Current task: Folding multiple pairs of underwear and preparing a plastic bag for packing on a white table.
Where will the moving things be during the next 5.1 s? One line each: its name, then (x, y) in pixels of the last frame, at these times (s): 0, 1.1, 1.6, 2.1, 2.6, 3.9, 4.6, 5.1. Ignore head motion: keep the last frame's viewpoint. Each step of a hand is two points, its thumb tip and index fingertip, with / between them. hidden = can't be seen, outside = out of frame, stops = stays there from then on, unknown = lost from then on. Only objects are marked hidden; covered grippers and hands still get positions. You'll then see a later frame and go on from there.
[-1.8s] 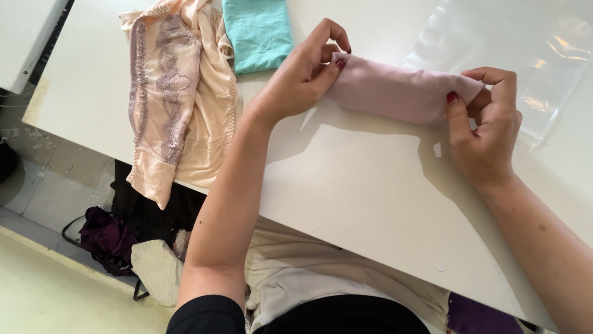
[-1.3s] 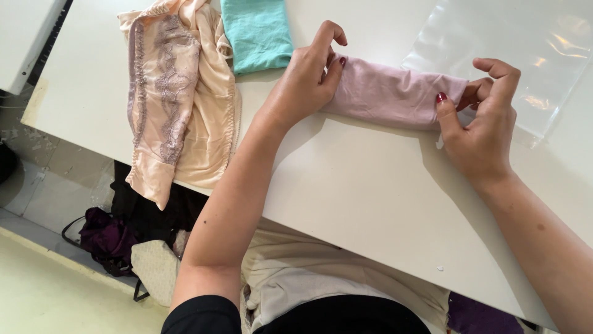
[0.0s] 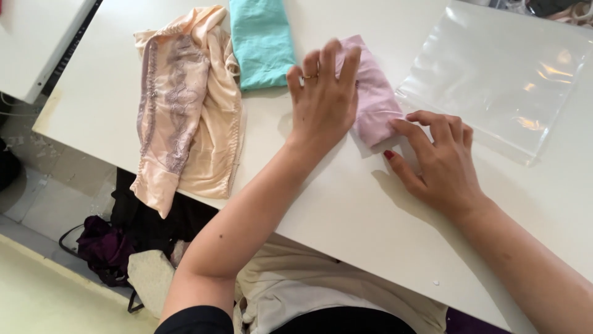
lilac pink underwear: (368, 91) (339, 22) (329, 20) stops
peach underwear with purple lace: (171, 111) (171, 111) (177, 106) (49, 178) (289, 210) (469, 151) (420, 170) (395, 125)
left hand: (352, 81)/(357, 50) (334, 67)/(334, 26) (173, 131)/(150, 126) outside/(7, 181) (246, 237)/(255, 236) (443, 197)/(552, 192) (352, 225)/(357, 196) (306, 117)/(298, 95)
right hand: (390, 154)/(394, 121) (403, 149)/(398, 135) (344, 160)/(335, 128) (240, 100)/(237, 65) (290, 220)/(263, 171) (380, 283)/(377, 240) (396, 246)/(384, 201) (416, 174)/(399, 158)

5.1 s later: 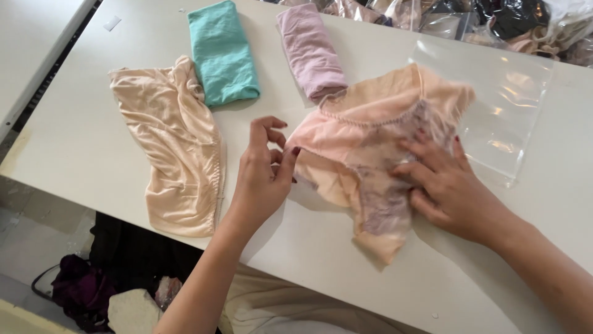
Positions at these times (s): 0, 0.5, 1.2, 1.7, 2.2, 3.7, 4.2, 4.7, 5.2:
peach underwear with purple lace: (385, 153) (376, 151) (371, 163) (375, 167) (381, 174) (381, 171) (382, 171) (361, 153) (368, 187)
left hand: (295, 150)/(285, 129) (321, 197)/(290, 155) (319, 227)/(319, 192) (342, 295)/(339, 248) (332, 219)/(330, 184) (337, 192)/(334, 173) (429, 107)/(431, 91) (392, 167)/(402, 175) (349, 176)/(369, 150)
right hand: (409, 200)/(391, 184) (379, 259)/(384, 225) (431, 251)/(421, 224) (399, 269)/(387, 257) (441, 201)/(427, 179) (432, 217)/(442, 200) (361, 267)/(349, 225) (361, 262)/(353, 224) (405, 209)/(413, 189)

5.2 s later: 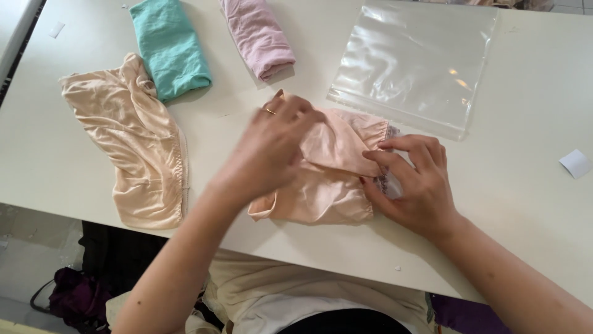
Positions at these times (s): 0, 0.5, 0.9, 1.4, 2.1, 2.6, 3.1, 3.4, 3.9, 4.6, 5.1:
peach underwear with purple lace: (322, 162) (321, 163) (321, 165) (319, 157) (311, 162) (308, 168) (303, 179) (314, 190) (310, 191) (324, 193) (327, 193)
left hand: (306, 154)/(322, 126) (280, 106)/(287, 107) (279, 161)/(287, 144) (364, 204)/(375, 185) (281, 222)/(293, 224) (293, 227)/(299, 222) (277, 220)/(284, 208) (278, 214)/(272, 193) (305, 247)/(302, 240) (276, 223)/(275, 208) (271, 196)/(256, 181)
right hand: (363, 179)/(367, 158) (376, 164)/(376, 161) (389, 170)/(383, 155) (416, 157)/(385, 138) (378, 211)/(387, 202) (379, 228)/(360, 198) (384, 206)/(373, 203) (375, 191)/(376, 175) (356, 225)/(365, 212) (378, 202)/(371, 197) (384, 175)/(377, 157)

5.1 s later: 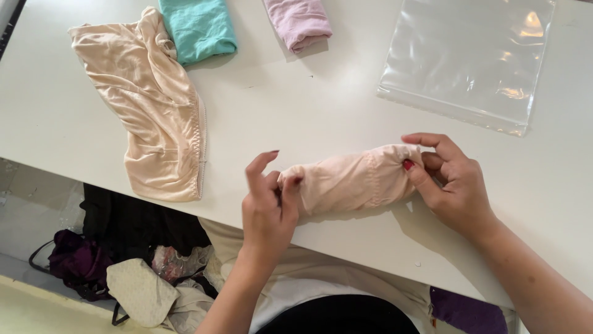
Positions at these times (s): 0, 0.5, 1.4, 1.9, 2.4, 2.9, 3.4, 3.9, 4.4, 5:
peach underwear with purple lace: (349, 180) (363, 178) (308, 106) (305, 89) (299, 114) stops
clear plastic bag: (466, 58) (466, 58) (466, 58) (478, 50) (441, 52) (435, 50) (418, 41) (418, 49) (497, 63) (473, 56)
left hand: (291, 178)/(276, 160) (325, 199)/(301, 167) (317, 145)/(294, 93) (301, 113)/(286, 81) (435, 125)/(447, 92) (439, 121)/(433, 91) (439, 115)/(434, 82) (421, 99)/(423, 92) (459, 123)/(467, 110) (437, 110)/(450, 107)
right hand: (411, 167)/(405, 147) (409, 182)/(422, 156) (367, 200)/(368, 147) (428, 135)/(444, 97) (459, 123)/(469, 91) (511, 104)/(482, 121) (493, 113)/(469, 147) (515, 102)/(470, 128) (462, 120)/(439, 140) (475, 112)/(448, 117)

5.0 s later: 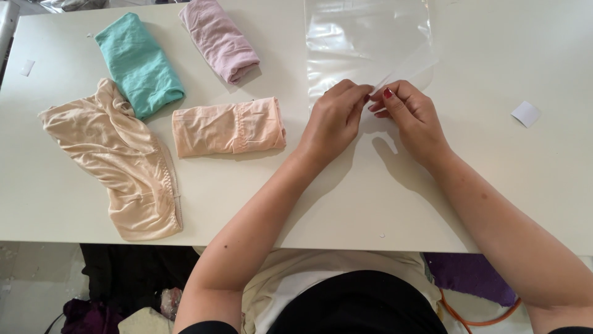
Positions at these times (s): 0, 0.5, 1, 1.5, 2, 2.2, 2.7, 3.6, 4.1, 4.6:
clear plastic bag: (369, 48) (335, 43) (330, 42) (342, 40) (349, 46) (349, 48) (346, 49) (337, 56) (323, 67) (321, 70)
left hand: (363, 97)/(372, 92) (346, 93)/(334, 72) (350, 94)/(345, 81) (347, 94)/(353, 86) (349, 91)/(359, 78) (349, 92)/(357, 81) (345, 95)/(349, 96) (346, 102)/(352, 85) (353, 115)/(355, 90) (355, 118)/(361, 91)
right hand: (391, 91)/(375, 101) (347, 83)/(336, 90) (359, 84)/(340, 92) (360, 94)/(349, 95) (362, 87)/(354, 99) (355, 83)/(348, 93) (361, 94)/(354, 108) (365, 99)/(372, 116) (353, 89)/(372, 131) (357, 99)/(365, 128)

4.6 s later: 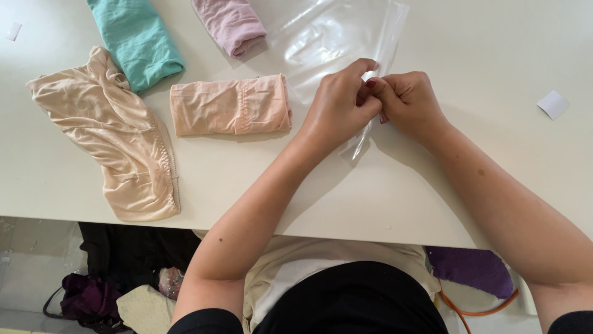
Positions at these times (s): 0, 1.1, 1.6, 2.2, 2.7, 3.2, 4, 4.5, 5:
clear plastic bag: (335, 46) (344, 43) (347, 51) (346, 63) (332, 56) (329, 53) (326, 60) (323, 56) (324, 53)
left hand: (369, 102)/(376, 73) (391, 76)/(371, 97) (390, 69)/(401, 107) (383, 72)/(393, 112) (378, 72)/(368, 106) (376, 68)/(367, 103) (376, 62)/(358, 96) (371, 58)/(359, 82) (382, 71)/(357, 88)
right hand: (371, 81)/(378, 114) (381, 66)/(384, 113) (401, 60)/(399, 116) (407, 60)/(406, 116) (376, 86)/(386, 115) (386, 70)/(388, 99) (376, 80)/(389, 115) (375, 83)/(370, 113) (365, 97)/(376, 119)

